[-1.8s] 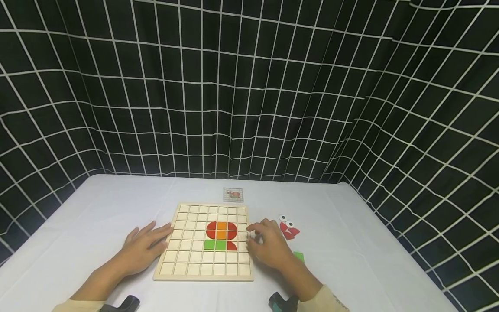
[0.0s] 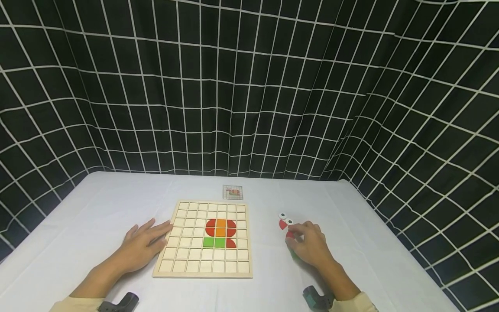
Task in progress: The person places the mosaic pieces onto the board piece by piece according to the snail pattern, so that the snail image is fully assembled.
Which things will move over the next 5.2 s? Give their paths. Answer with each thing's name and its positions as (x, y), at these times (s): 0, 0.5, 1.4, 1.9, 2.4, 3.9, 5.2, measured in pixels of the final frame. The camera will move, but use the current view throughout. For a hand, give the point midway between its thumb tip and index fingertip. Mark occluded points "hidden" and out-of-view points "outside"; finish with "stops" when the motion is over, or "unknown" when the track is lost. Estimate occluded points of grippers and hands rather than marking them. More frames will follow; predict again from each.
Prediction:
red quarter-circle tile: (289, 235) (287, 235) (281, 228) (266, 225) (259, 225) (263, 236) (264, 234)
right hand: (293, 234) (294, 235) (287, 229) (272, 227) (264, 226) (266, 237) (269, 236)

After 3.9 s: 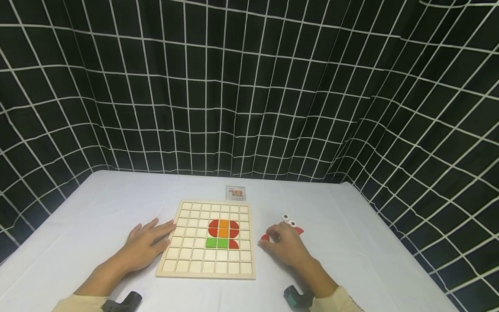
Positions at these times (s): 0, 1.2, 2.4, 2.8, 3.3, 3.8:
red quarter-circle tile: (266, 237) (267, 236) (203, 233) (200, 237) stops
right hand: (269, 239) (272, 237) (207, 235) (203, 238) stops

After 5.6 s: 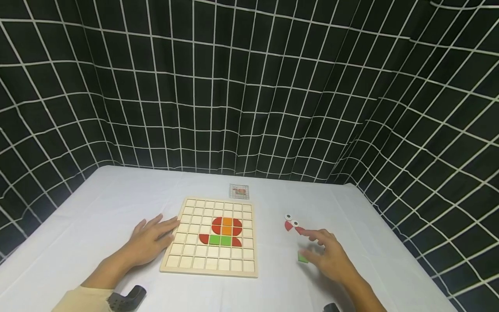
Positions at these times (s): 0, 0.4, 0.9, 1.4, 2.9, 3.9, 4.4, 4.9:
green square tile: (302, 257) (302, 257) (301, 253) (300, 254) (219, 215) (205, 225) stops
right hand: (304, 242) (307, 256) (306, 257) (305, 256) (223, 218) (207, 226) stops

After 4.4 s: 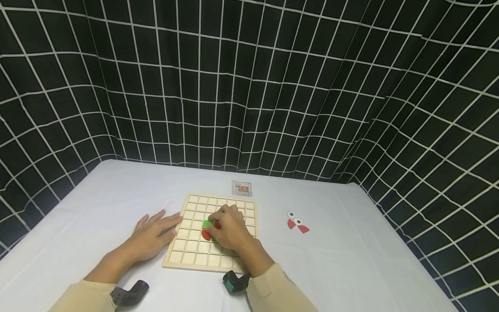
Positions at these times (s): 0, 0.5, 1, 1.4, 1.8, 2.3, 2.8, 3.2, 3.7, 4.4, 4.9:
red quarter-circle tile: (303, 229) (303, 229) (303, 229) (303, 229) (303, 229) (303, 229) (304, 228) (303, 230) (296, 222) (244, 207) (219, 205)
right hand: (210, 224) (213, 222) (221, 218) (263, 208) (301, 210) (310, 224) (305, 230) (303, 231) (298, 223) (245, 207) (220, 205)

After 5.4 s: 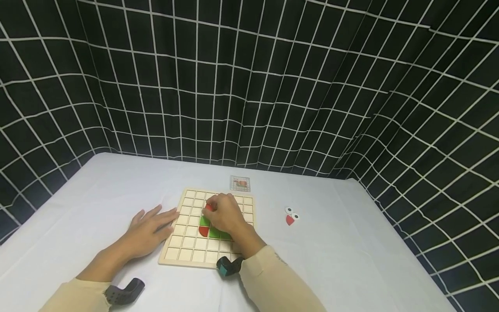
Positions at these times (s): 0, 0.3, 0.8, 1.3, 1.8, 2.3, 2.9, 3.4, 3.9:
right hand: (209, 207) (207, 209) (208, 211) (210, 208) (244, 196) (293, 200) (296, 218) (293, 219) (292, 222)

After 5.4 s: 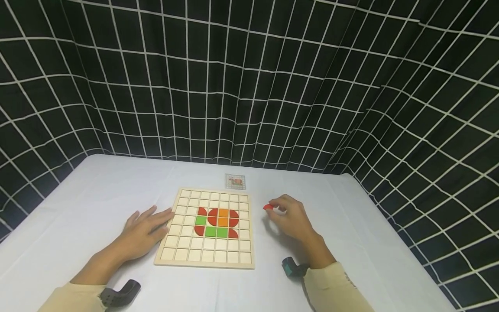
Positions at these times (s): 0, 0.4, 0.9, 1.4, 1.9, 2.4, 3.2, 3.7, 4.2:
red quarter-circle tile: (268, 207) (229, 199) (196, 200) (191, 207) stops
right hand: (272, 209) (233, 200) (201, 201) (195, 207) (193, 210) (195, 209) (236, 190) (282, 189) (302, 200)

